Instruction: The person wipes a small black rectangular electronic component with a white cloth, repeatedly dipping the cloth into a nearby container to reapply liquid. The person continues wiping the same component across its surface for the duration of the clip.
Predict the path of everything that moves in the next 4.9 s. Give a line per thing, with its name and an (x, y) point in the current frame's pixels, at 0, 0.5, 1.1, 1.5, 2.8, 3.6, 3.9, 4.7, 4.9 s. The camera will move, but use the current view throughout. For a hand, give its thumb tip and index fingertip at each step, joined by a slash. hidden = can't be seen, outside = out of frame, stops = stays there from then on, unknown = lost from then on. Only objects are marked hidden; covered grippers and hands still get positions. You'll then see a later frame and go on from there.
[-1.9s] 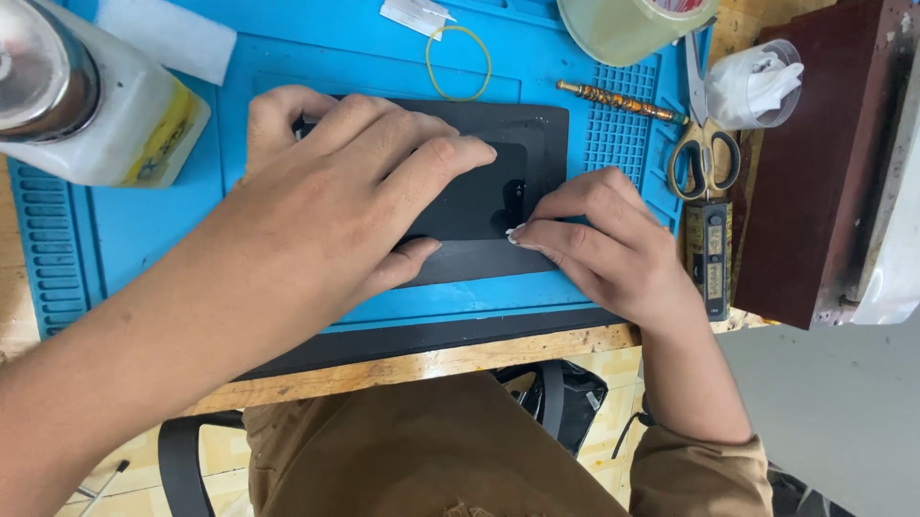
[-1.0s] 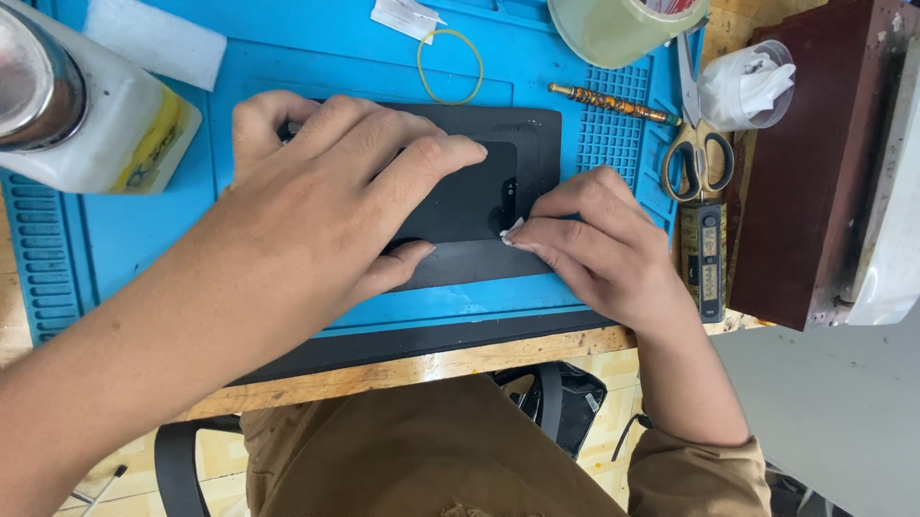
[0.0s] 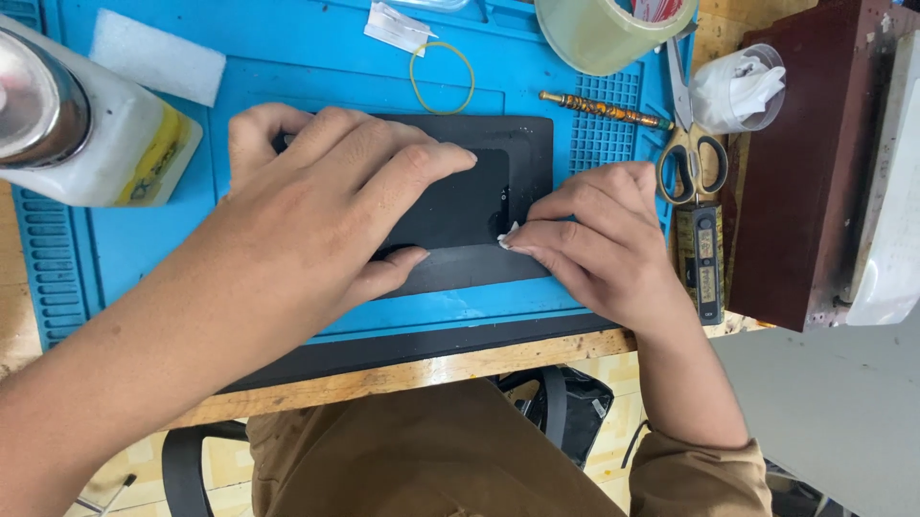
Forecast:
small white cloth wad: (507, 236) (506, 232) (508, 243) (507, 225) (458, 216) (283, 268) (96, 267) hidden hidden
left hand: (411, 255)/(451, 158) (411, 255)/(452, 158) (413, 257)/(454, 158) (414, 253)/(457, 157) (489, 363)/(507, 311) (434, 434)/(431, 456) (427, 450)/(414, 470) (415, 457)/(413, 479) (432, 441)/(420, 459)
right hand: (517, 238)/(509, 238) (520, 235)/(513, 230) (521, 245)/(514, 241) (524, 230)/(518, 229) (467, 216)/(475, 215) (298, 270)/(300, 255) (106, 283)/(106, 272) unknown

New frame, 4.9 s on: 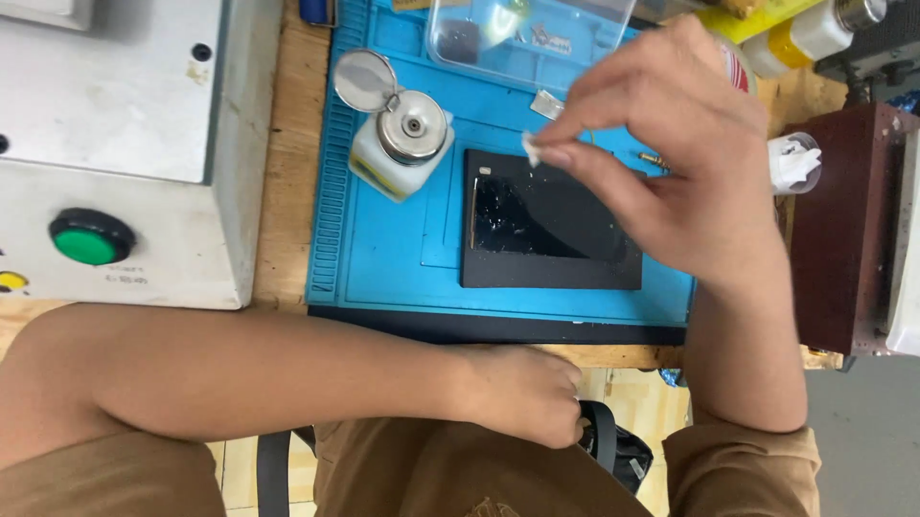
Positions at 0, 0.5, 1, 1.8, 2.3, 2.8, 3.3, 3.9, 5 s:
small white cloth wad: (532, 149) (518, 206) (512, 199) (522, 197) (520, 200) (523, 202) (523, 207) (512, 202) (518, 212)
left hand: (552, 411)/(543, 424) (546, 396)/(532, 412) (543, 401)/(533, 417) (551, 398)/(537, 419) (547, 396)/(533, 416) (547, 401)/(532, 420) (548, 398)/(533, 419) (550, 400)/(536, 418) (543, 392)/(532, 414)
right hand: (532, 158)/(535, 154) (522, 206)/(519, 206) (519, 197)/(511, 199) (539, 197)/(526, 203) (539, 202)/(526, 205) (539, 204)/(529, 203) (528, 208)/(521, 213) stops

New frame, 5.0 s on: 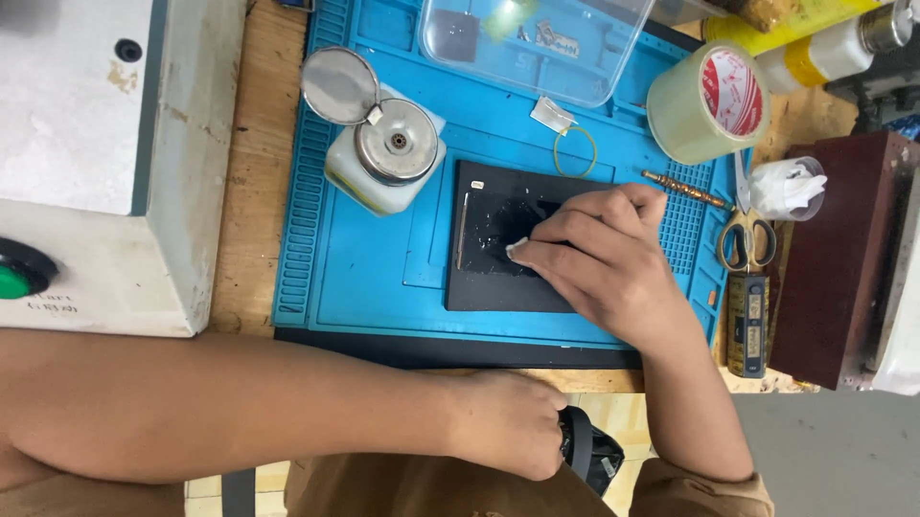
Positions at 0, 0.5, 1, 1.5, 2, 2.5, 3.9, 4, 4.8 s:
small white cloth wad: (515, 250) (517, 239) (529, 233) (523, 238) (517, 241) (511, 243) stops
right hand: (523, 247)/(511, 247) (545, 242)/(523, 240) (539, 237)/(528, 235) (538, 245)/(517, 241) (530, 245)/(513, 246) (532, 248)/(517, 245) (514, 247)/(509, 242) (518, 252)/(514, 247) (513, 245)/(511, 240)

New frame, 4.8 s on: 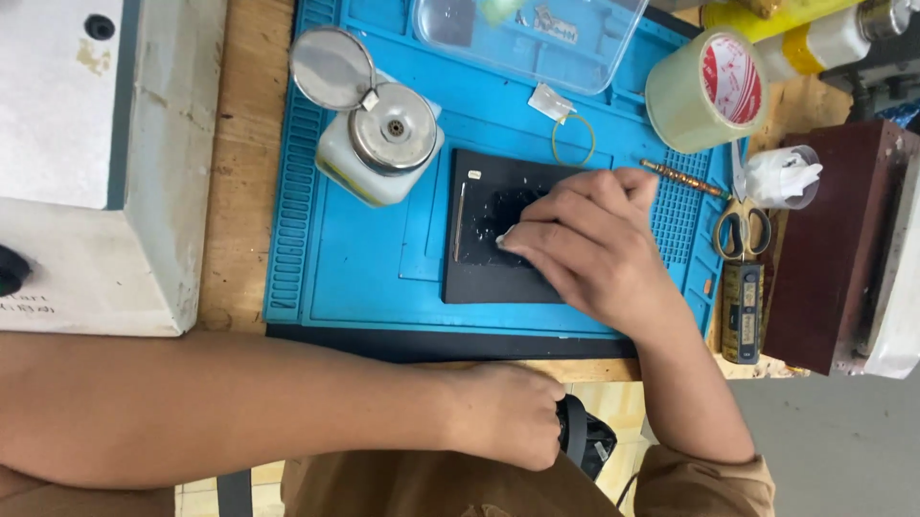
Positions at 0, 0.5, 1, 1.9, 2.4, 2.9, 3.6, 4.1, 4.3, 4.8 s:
right hand: (511, 240)/(508, 235) (513, 239)/(513, 234) (513, 238)/(513, 237) (523, 238)/(520, 241) stops

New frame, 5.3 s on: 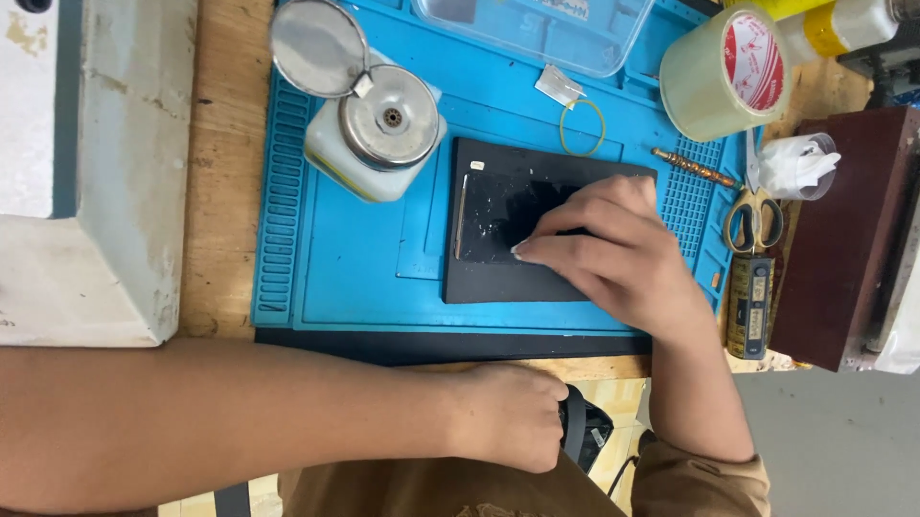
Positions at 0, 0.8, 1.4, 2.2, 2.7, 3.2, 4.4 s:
small white cloth wad: (517, 250) (526, 260) (510, 264) (530, 266) (590, 244) (563, 243) (518, 232)
left hand: (516, 418)/(506, 439) (524, 421)/(510, 440) (526, 419)/(514, 438) (526, 420)/(509, 445) (533, 417)/(516, 435) (520, 421)/(510, 435) (524, 436)/(515, 444)
right hand: (544, 254)/(524, 257) (542, 262)/(533, 260) (526, 269)/(522, 264) (538, 266)/(538, 263) (599, 252)/(590, 244) (586, 246)/(561, 249) (541, 247)/(523, 237)

